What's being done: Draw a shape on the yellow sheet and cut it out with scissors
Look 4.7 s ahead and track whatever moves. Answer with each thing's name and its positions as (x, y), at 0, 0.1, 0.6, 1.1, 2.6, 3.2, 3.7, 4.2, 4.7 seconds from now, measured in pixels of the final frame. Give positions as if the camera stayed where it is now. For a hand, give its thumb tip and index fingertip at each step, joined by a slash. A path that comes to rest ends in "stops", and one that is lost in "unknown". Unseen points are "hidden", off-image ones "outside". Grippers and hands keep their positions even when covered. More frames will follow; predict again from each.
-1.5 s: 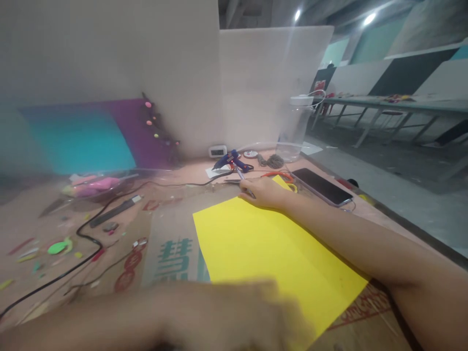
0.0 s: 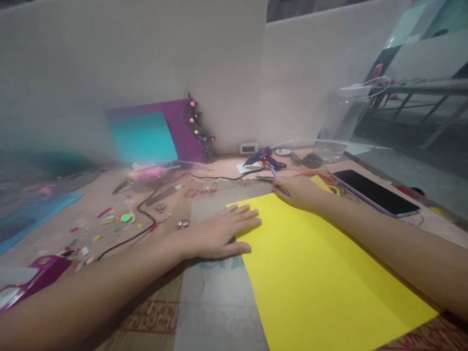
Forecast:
lilac mechanical pencil: (276, 177) (276, 177) (279, 175) (277, 177) (253, 188) (251, 193) (250, 193) (252, 194) (255, 191)
left hand: (247, 241)/(257, 217) (244, 220)/(247, 203) (238, 212)/(242, 208) (236, 208)/(243, 207) (229, 203)/(235, 206) stops
right hand: (276, 189)/(277, 192) (276, 189)/(277, 191) (280, 190)/(282, 192) (268, 188)/(270, 193) (229, 187)/(237, 202) (226, 200)/(240, 201) (222, 204)/(238, 202) (226, 200)/(240, 201) (233, 198)/(243, 200)

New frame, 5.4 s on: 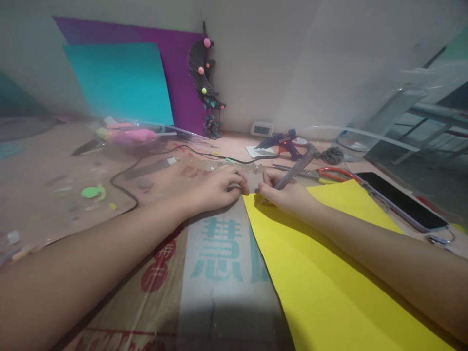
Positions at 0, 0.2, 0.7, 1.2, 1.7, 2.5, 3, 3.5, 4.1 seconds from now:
lilac mechanical pencil: (291, 174) (291, 174) (288, 179) (287, 187) (286, 197) (286, 202) (359, 152) (282, 175) (277, 177)
right hand: (260, 189)/(273, 191) (262, 191)/(275, 192) (262, 200)/(276, 198) (260, 209)/(277, 207) (255, 218)/(275, 217) (247, 228)/(269, 225) (275, 168)/(282, 175) (253, 186)/(257, 188) (249, 190)/(253, 192)

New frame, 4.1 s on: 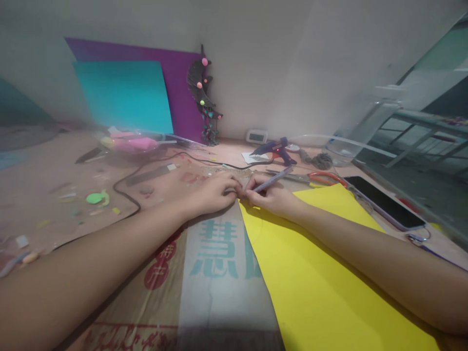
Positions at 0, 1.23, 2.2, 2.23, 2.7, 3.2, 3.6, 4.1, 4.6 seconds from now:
lilac mechanical pencil: (269, 182) (302, 145) (143, 195) (143, 197) (130, 197) (172, 162) (271, 235) (265, 235) (265, 222)
yellow sheet: (333, 271) (353, 274) (362, 289) stops
left hand: (233, 194)/(241, 198) (298, 322)/(290, 292) (308, 316)/(293, 257) (305, 314)/(296, 260) (302, 312)/(300, 279) (300, 311)/(297, 276) (295, 305)/(294, 281) (298, 307)/(303, 277) (301, 307)/(298, 275)
right hand: (244, 194)/(248, 196) (294, 147)/(287, 157) (153, 196)/(148, 192) (153, 197)/(149, 192) (143, 199)/(141, 200) (179, 172)/(159, 165) (280, 240)/(268, 238) (271, 234)/(263, 234) (275, 227)/(265, 224)

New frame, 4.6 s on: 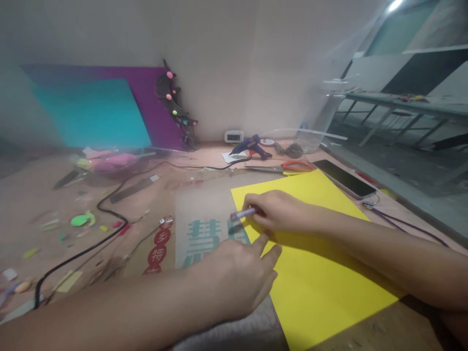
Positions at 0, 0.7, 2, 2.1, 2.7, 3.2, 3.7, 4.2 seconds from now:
lilac mechanical pencil: (245, 213) (251, 206) (250, 197) (244, 187) (243, 189) (239, 187) (240, 193) (244, 196)
left hand: (276, 274)/(275, 251) (274, 274)/(278, 247) (272, 274)/(274, 244) (272, 274)/(274, 249) (273, 274)/(274, 245) (275, 275)/(271, 245) (258, 247)/(263, 230) (254, 248)/(261, 227)
right hand: (253, 215)/(246, 215) (255, 208)/(255, 209) (252, 201)/(256, 199) (249, 193)/(251, 192) (249, 193)/(252, 192) (247, 193)/(248, 193) (241, 199)/(245, 198) (250, 200)/(251, 200)

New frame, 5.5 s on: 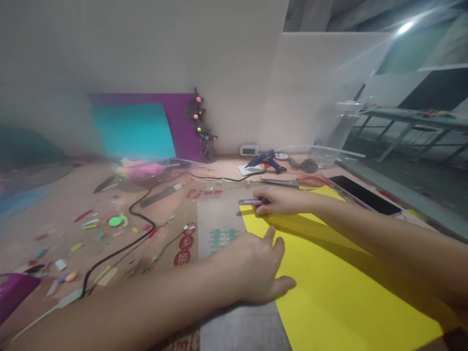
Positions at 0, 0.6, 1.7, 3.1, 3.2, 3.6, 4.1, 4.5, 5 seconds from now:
lilac mechanical pencil: (252, 202) (243, 201) (232, 198) (243, 199) (247, 199) (253, 202) (271, 197) (268, 197) (268, 194)
left hand: (296, 284)/(279, 242) (293, 283)/(281, 241) (295, 283)/(282, 239) (293, 279)/(280, 238) (293, 279)/(281, 237) (291, 277)/(280, 237) (274, 248)/(270, 240) (297, 281)/(295, 273) (305, 283)/(305, 250)
right hand: (257, 213)/(261, 210) (251, 204)/(252, 204) (240, 200)/(243, 202) (252, 202)/(253, 204) (253, 206)/(255, 206) (263, 205)/(262, 206) (274, 200)/(273, 198) stops

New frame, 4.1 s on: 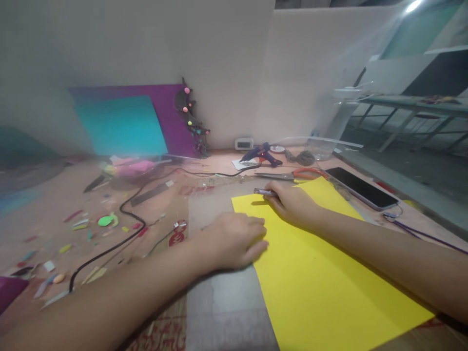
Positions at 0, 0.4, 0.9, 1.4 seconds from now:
left hand: (265, 245)/(262, 236) (284, 280)/(285, 270) (293, 281)/(296, 246) (291, 314)/(302, 288)

